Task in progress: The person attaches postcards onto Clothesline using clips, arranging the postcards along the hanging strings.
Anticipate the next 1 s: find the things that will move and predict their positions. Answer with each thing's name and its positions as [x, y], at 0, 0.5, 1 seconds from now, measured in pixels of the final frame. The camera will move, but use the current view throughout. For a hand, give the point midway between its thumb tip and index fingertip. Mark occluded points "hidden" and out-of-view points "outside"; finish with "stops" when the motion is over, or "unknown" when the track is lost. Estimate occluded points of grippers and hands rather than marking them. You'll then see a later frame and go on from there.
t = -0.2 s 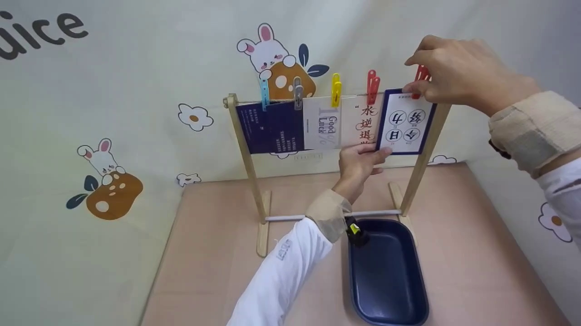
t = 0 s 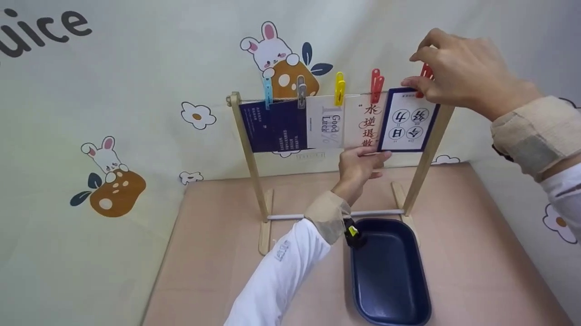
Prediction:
left hand: [383, 154] [352, 168] [320, 186]
right hand: [408, 75] [418, 69] [422, 124]

